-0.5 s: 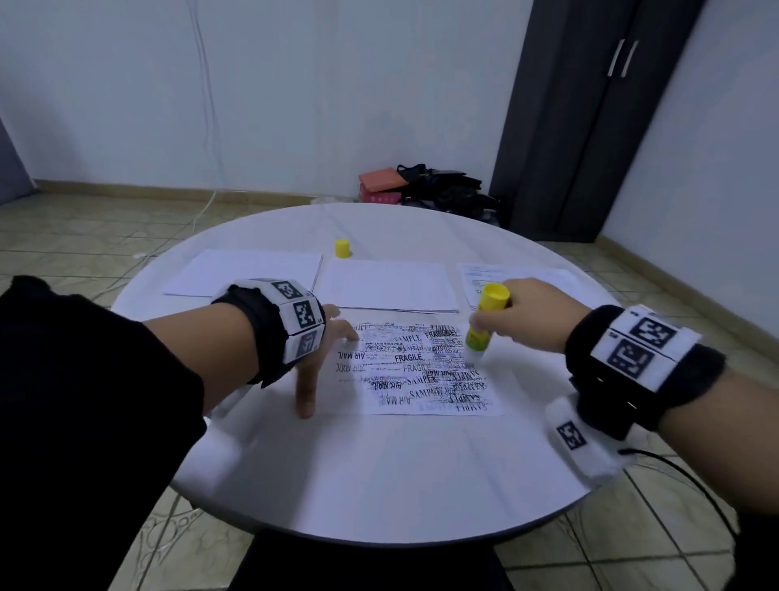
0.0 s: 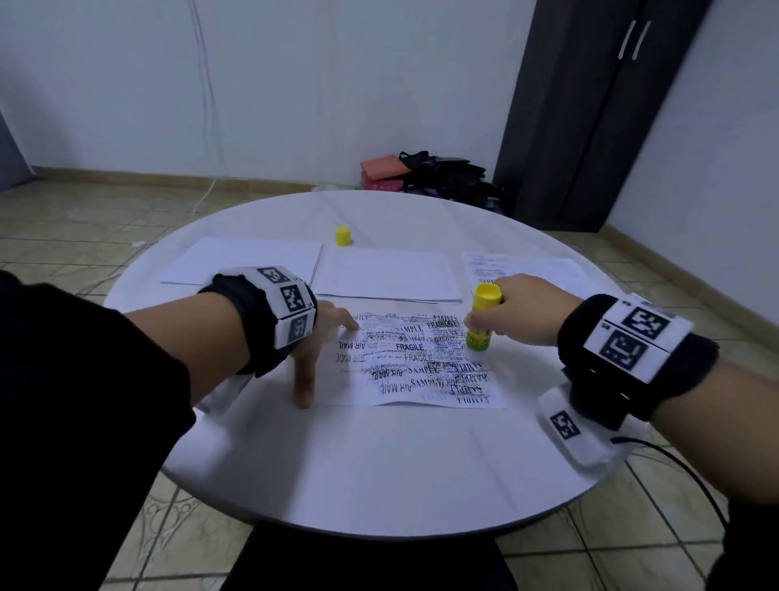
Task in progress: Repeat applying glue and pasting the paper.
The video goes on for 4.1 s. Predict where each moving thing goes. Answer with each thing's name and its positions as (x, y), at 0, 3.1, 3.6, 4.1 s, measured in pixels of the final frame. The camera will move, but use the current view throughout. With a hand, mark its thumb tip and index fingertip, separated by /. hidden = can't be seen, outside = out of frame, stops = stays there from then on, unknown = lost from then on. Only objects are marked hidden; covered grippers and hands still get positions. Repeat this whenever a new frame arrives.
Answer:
yellow glue stick: (482, 319) (522, 337) stops

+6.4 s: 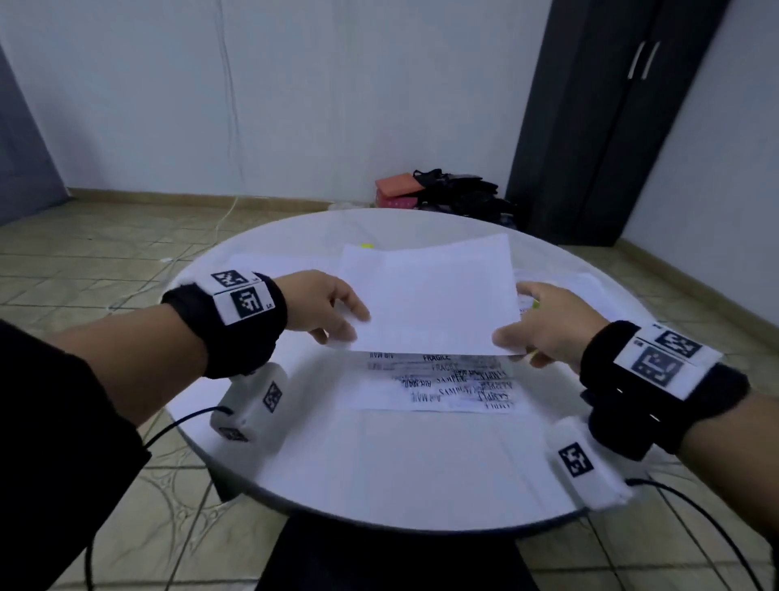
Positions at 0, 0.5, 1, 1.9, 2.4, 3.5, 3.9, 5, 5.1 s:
blank white paper sheet: (428, 300) (432, 353) (429, 359) (431, 360) (432, 359) (432, 360) (432, 360) (425, 366) (425, 366)
left hand: (356, 334)/(367, 317) (362, 383)/(369, 364) (360, 391)/(367, 373) (362, 395)/(369, 376) (361, 396)/(370, 376) (361, 395)/(365, 378) (359, 396)/(363, 377) (478, 417)/(441, 374) (422, 401)/(415, 360)
right hand: (500, 341)/(500, 299) (503, 391)/(529, 381) (506, 402)/(526, 381) (503, 402)/(522, 383) (511, 402)/(528, 390) (510, 403)/(532, 389) (511, 403)/(534, 390) (507, 395)/(494, 356) (507, 397)/(495, 359)

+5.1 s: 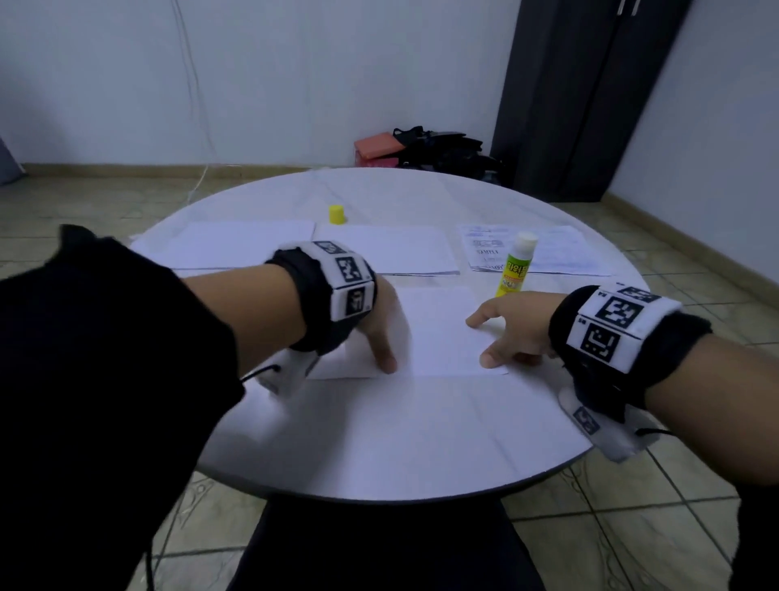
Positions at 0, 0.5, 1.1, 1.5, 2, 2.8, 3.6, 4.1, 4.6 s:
left hand: (393, 369)/(387, 326) (315, 375)/(334, 299) (316, 368)/(330, 304) (319, 379)/(330, 305) (476, 359)/(449, 332) (308, 378)/(323, 295) (312, 382)/(318, 316) (337, 361)/(324, 299) (343, 344)/(334, 280)
right hand: (481, 360)/(470, 321) (486, 367)/(468, 326) (402, 363)/(403, 304) (489, 368)/(463, 316) (478, 356)/(478, 344) (466, 367)/(433, 344) (447, 365)/(422, 292) (504, 372)/(467, 319) (459, 339)/(438, 332)

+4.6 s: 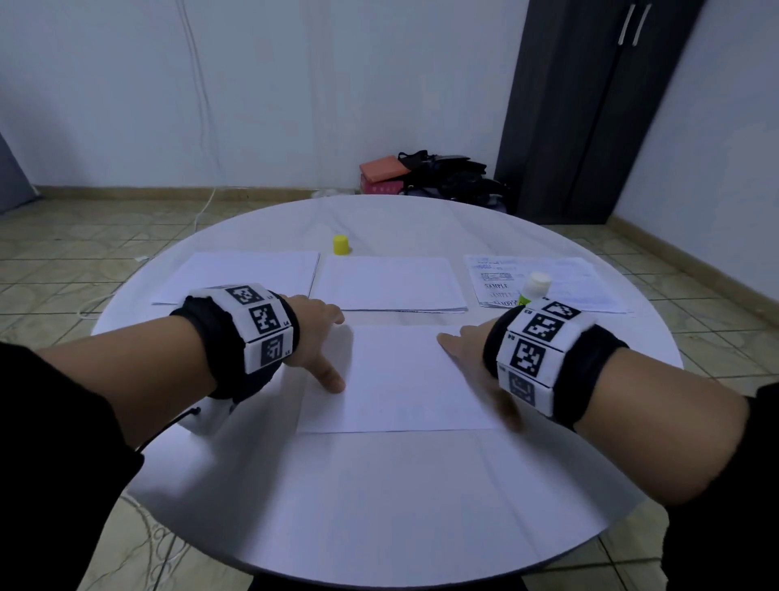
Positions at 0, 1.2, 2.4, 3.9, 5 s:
blank white paper sheet: (402, 375) (402, 375) (402, 375) (406, 368) (390, 275)
left hand: (346, 388)/(338, 316) (342, 391)/(331, 314) (338, 392)/(335, 314) (325, 402)/(345, 319) (316, 295)/(316, 242)
right hand: (470, 384)/(447, 376) (514, 417)/(470, 388) (458, 399)/(486, 384) (481, 410)/(472, 379) (455, 278)/(448, 280)

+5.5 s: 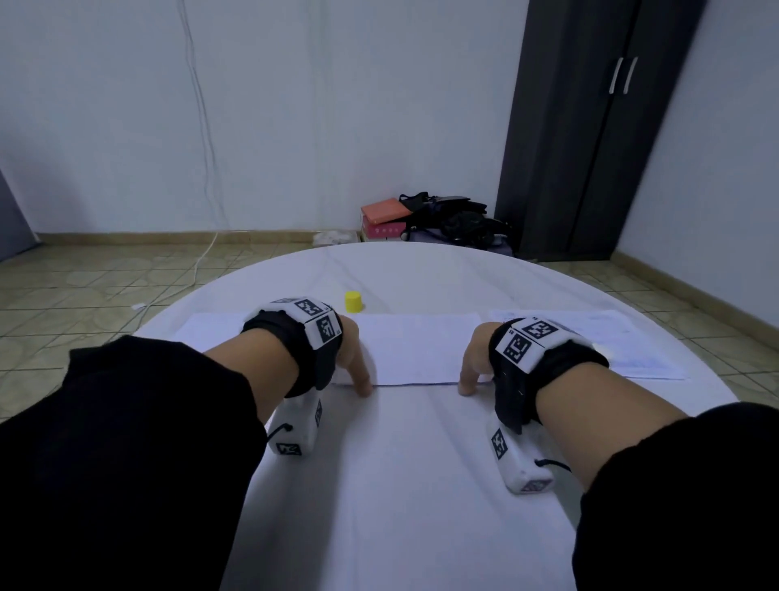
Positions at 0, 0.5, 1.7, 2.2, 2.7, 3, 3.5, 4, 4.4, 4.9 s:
blank white paper sheet: (416, 349) (441, 364) stops
paper sheet with blue stamps: (611, 341) (611, 341) (611, 341) (611, 341) (611, 341) (602, 341) (594, 327) (593, 331) (609, 325) (447, 407)
left hand: (364, 393)/(338, 362) (378, 400)/(367, 381) (527, 344)/(502, 338) unknown
right hand: (475, 391)/(479, 389) (465, 408)/(480, 399) unknown

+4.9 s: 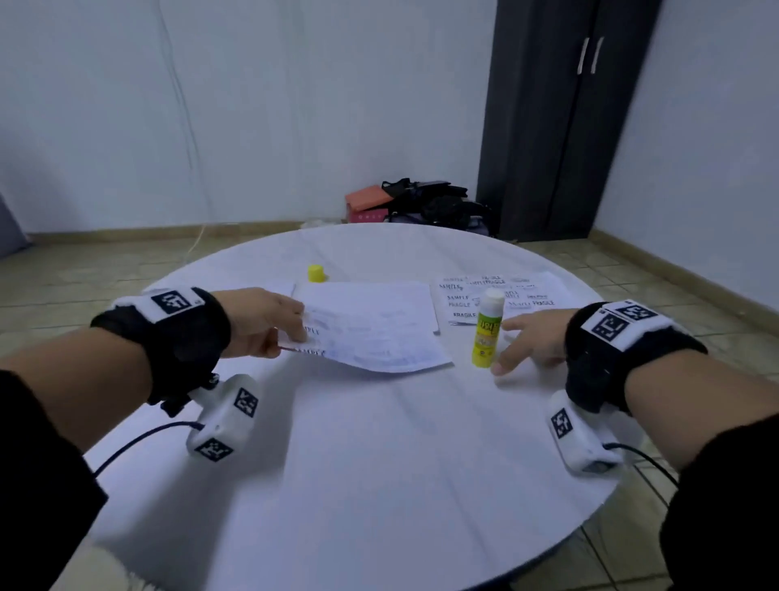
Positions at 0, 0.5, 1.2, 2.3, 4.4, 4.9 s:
yellow glue stick: (487, 329) (483, 328) (312, 310) (334, 330) (464, 393) (490, 316)
paper sheet with blue stamps: (365, 338) (380, 393) (376, 399) stops
left hand: (300, 344)/(314, 318) (302, 430)/(319, 363) (307, 433)/(323, 378) (292, 443)/(311, 362) (276, 446)/(344, 357) unknown
right hand: (494, 371)/(500, 323) (478, 354)/(494, 361) (302, 303)/(315, 291) (313, 319)/(342, 334) (444, 385)/(472, 391) (471, 330)/(494, 315)

